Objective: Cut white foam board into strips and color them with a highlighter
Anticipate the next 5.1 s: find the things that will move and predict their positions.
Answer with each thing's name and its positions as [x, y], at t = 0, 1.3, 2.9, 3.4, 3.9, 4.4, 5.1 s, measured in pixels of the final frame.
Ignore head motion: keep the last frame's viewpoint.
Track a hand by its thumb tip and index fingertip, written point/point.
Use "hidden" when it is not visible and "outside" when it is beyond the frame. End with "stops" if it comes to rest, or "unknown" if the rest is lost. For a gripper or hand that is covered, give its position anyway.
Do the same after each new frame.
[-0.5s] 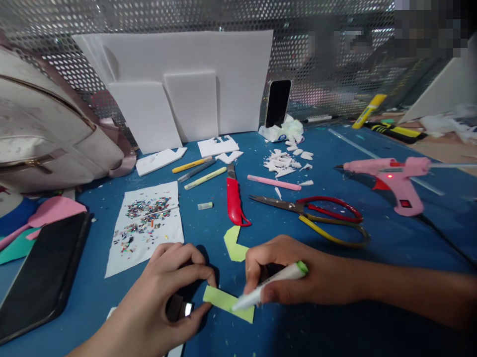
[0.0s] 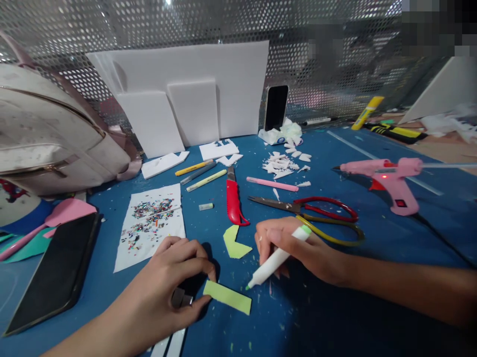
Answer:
white highlighter with green ends: [278, 258] [287, 237] [275, 263] [277, 267] [279, 277] [283, 283] [288, 291]
green-colored foam strip: [227, 297] [215, 252] stops
white foam strip: [177, 343] [192, 331] hidden hidden [245, 309] stops
left hand: [202, 287]/[215, 282] [187, 350]/[201, 291] unknown
right hand: [265, 232]/[267, 269] [278, 212]/[269, 240] [252, 260]/[260, 270] [253, 261]/[252, 274] [258, 281]/[230, 272] [263, 285]/[260, 295] [258, 297]/[262, 296]

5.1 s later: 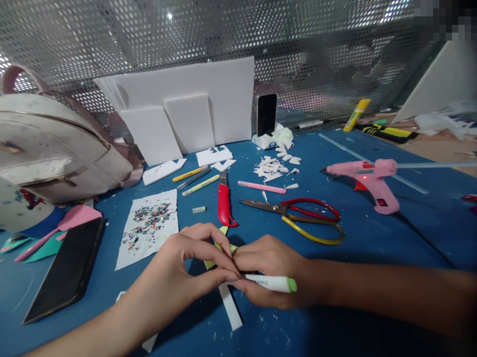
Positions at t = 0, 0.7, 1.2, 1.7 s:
left hand: [237, 268]/[242, 281] [231, 244]/[236, 259] [272, 155]/[269, 147] [278, 150]/[275, 143]
right hand: [234, 288]/[241, 289] [234, 282]/[220, 277] stops

